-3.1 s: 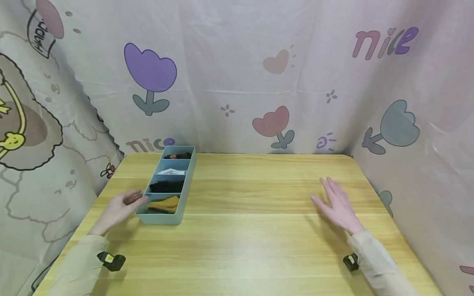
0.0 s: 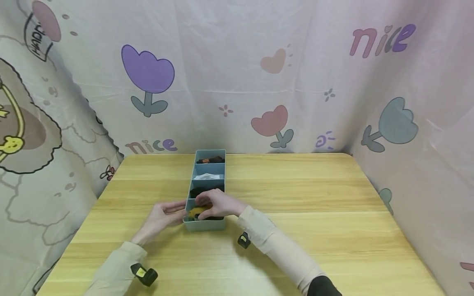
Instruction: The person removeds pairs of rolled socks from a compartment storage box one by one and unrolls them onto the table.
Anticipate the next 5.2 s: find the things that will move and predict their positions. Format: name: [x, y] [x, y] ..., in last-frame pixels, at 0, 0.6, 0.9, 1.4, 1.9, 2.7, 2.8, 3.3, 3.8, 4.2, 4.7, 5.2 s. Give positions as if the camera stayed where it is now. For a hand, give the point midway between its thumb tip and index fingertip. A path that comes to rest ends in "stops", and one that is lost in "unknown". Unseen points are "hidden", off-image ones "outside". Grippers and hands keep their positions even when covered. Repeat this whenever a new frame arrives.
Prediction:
blue compartment storage box: [207, 189] [207, 189] [207, 189] [207, 189] [207, 189] [184, 192] [179, 191] [166, 191] stops
mustard sock with striped cuff: [199, 213] [197, 214] [197, 214] [198, 213] [199, 207] [229, 195] [233, 196] [236, 200] [235, 200] [237, 199] stops
left hand: [180, 208] [180, 209] [180, 208] [179, 210] [179, 210] [148, 213] [144, 213] [129, 211] [205, 202] [228, 198] stops
right hand: [191, 212] [188, 217] [189, 217] [188, 216] [188, 204] [216, 189] [221, 191] [224, 193] [225, 193] [229, 191] [241, 190] [240, 194]

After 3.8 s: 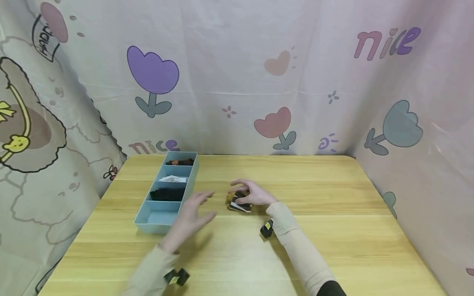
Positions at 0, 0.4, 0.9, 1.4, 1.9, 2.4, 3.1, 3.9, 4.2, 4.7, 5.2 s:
left hand: [207, 203] [230, 199] [232, 202] [228, 201] [230, 205] [227, 210] [233, 216] [232, 216] [232, 217] stops
right hand: [228, 194] [231, 193] [244, 192] [242, 195] [241, 196] [239, 190] [239, 190] [237, 184] [238, 181] stops

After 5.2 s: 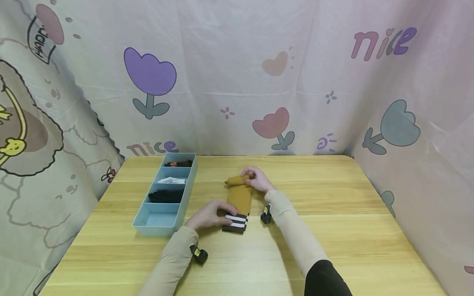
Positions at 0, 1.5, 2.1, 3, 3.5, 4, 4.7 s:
left hand: [231, 221] [230, 229] [230, 228] [229, 230] [228, 231] [223, 231] [218, 223]
right hand: [238, 179] [235, 174] [235, 169] [233, 172] [233, 172] [239, 170] [248, 172]

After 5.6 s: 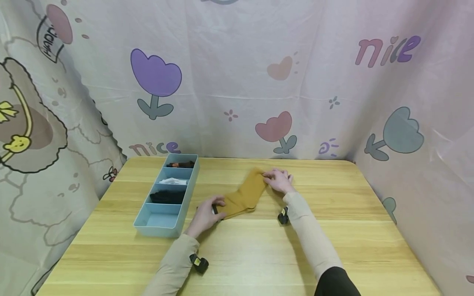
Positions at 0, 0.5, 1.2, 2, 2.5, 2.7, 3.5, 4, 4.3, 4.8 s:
mustard sock with striped cuff: [244, 198] [242, 199] [240, 196] [240, 196] [238, 197] [238, 198] [235, 199] [233, 200] stops
left hand: [220, 208] [213, 204] [211, 193] [220, 186] [220, 185] [219, 184] [213, 177] [212, 174] stops
right hand: [259, 177] [269, 185] [272, 192] [270, 206] [265, 202] [263, 208] [253, 216] [249, 217] [247, 220] [245, 220]

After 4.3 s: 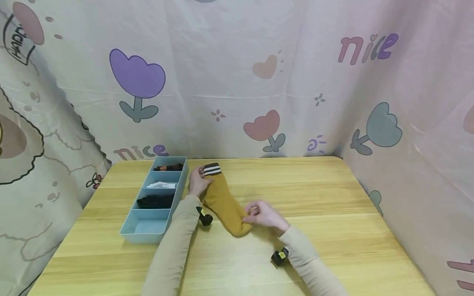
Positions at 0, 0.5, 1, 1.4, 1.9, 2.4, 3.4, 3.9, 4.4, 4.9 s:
mustard sock with striped cuff: [221, 202] [221, 202] [221, 199] [226, 197] [237, 193] [244, 191] stops
mustard sock with striped cuff: hidden hidden hidden [220, 207] [220, 207] [220, 207] [223, 203] [220, 201] [217, 197] [215, 196]
left hand: [203, 173] [203, 174] [202, 169] [204, 166] [216, 165] [224, 166] [224, 175] [220, 176] [218, 174] [218, 172]
right hand: [239, 221] [236, 221] [236, 221] [242, 216] [256, 214] [264, 212] [261, 207] [239, 211] stops

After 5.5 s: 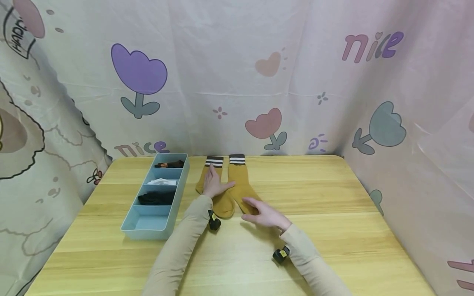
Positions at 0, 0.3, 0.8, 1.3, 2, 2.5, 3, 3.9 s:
left hand: [217, 174] [217, 174] [218, 175] [216, 174] [216, 174] [217, 172] [218, 167] [202, 169]
right hand: [238, 209] [235, 209] [234, 209] [234, 210] [236, 208] [237, 207] [242, 201] [242, 192]

